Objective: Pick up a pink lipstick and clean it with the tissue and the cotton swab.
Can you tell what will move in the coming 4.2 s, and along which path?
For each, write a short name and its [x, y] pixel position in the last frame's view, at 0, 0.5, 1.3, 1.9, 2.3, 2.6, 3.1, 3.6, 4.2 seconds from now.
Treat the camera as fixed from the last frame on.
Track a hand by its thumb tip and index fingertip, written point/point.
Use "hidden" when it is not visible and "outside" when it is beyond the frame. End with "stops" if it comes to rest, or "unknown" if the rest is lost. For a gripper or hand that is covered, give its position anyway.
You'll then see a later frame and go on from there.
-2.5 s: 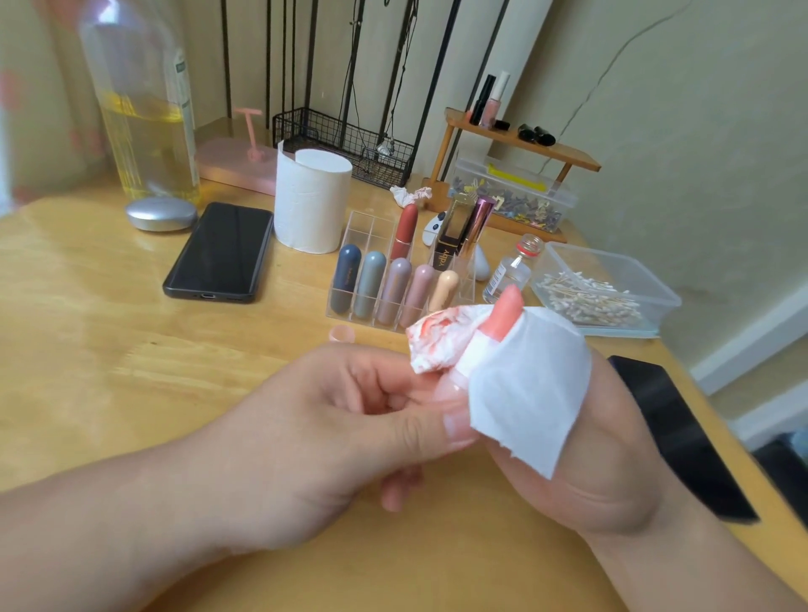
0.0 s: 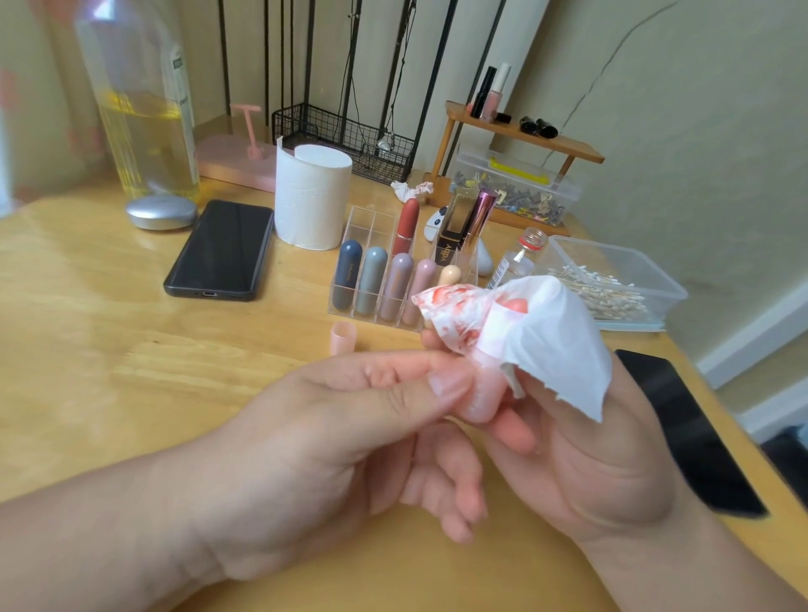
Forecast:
pink lipstick tube: [491, 360] [489, 361] [433, 352] [339, 246] [332, 250] [342, 256] [395, 306] [401, 342] [396, 346]
translucent pink lipstick cap: [342, 339] [342, 339] [342, 339] [342, 339] [336, 339] [336, 337] [455, 325] [451, 337] [428, 339]
white tissue with red stains: hidden hidden [508, 337] [435, 471] stops
left hand: [489, 386]/[518, 424] [478, 382]/[511, 420] [438, 394]/[438, 381] [359, 262]/[353, 257] [347, 267]/[348, 252] [354, 274]/[353, 262] [406, 334]/[396, 308] [409, 367]/[419, 336] [417, 362]/[416, 347]

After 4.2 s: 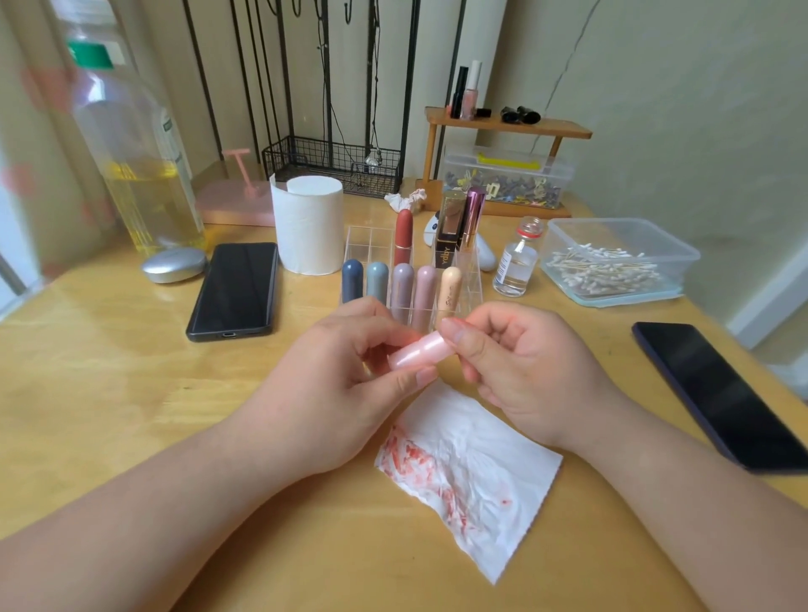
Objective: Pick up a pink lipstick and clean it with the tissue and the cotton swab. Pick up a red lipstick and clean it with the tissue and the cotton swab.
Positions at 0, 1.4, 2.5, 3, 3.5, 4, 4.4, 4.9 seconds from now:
pink lipstick tube: [409, 357] [425, 187] [421, 256] stops
translucent pink lipstick cap: [438, 346] [433, 155] [424, 237] stops
red lipstick tube: [401, 255] [401, 255] [396, 255] [401, 161] [417, 355] [420, 367] [387, 355] [390, 331]
red lipstick cap: [403, 227] [403, 227] [399, 227] [418, 127] [444, 322] [443, 329] [447, 356] [443, 355]
left hand: [433, 368]/[430, 354] [375, 302]/[371, 311] [384, 315]/[383, 328] [387, 312]/[383, 323] [443, 376]/[421, 357] [438, 384]/[420, 369] [406, 371]/[390, 359] [392, 369]/[361, 344]
right hand: [448, 326]/[453, 354] [425, 170]/[420, 141] [393, 231]/[398, 225] [415, 120]/[422, 123] [436, 334]/[445, 329] [418, 339]/[436, 341] [452, 367]/[460, 343] [446, 375]/[489, 355]

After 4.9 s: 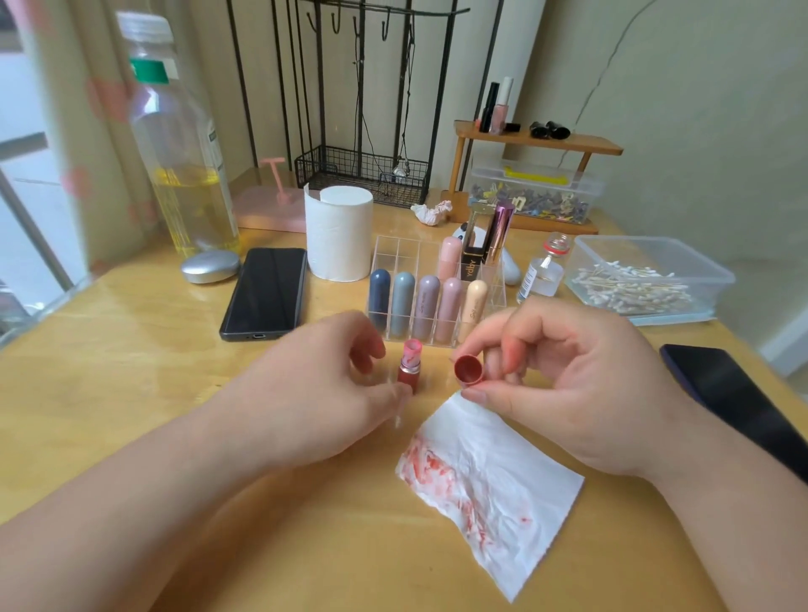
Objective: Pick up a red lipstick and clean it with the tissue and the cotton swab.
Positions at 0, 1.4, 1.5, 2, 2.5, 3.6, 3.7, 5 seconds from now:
white tissue with red stains: [491, 486] [533, 442] [588, 366] [563, 416] [528, 431] [571, 350] [557, 368] hidden
red lipstick cap: [470, 368] [475, 401] [481, 405] [483, 405] [480, 411] [464, 354] [460, 353] [461, 399]
left hand: [417, 378]/[387, 352] [510, 433]/[491, 402] [513, 438]/[498, 407] [514, 447]/[504, 408] [503, 444]/[500, 411] [464, 380]/[478, 376] [475, 379]/[482, 381] [473, 391]/[484, 419]
right hand: [472, 387]/[516, 371] [539, 453]/[531, 440] [581, 411]/[534, 367] [534, 407]/[485, 329] [519, 378]/[483, 300] [500, 335]/[547, 328] [502, 349]/[508, 337] unknown

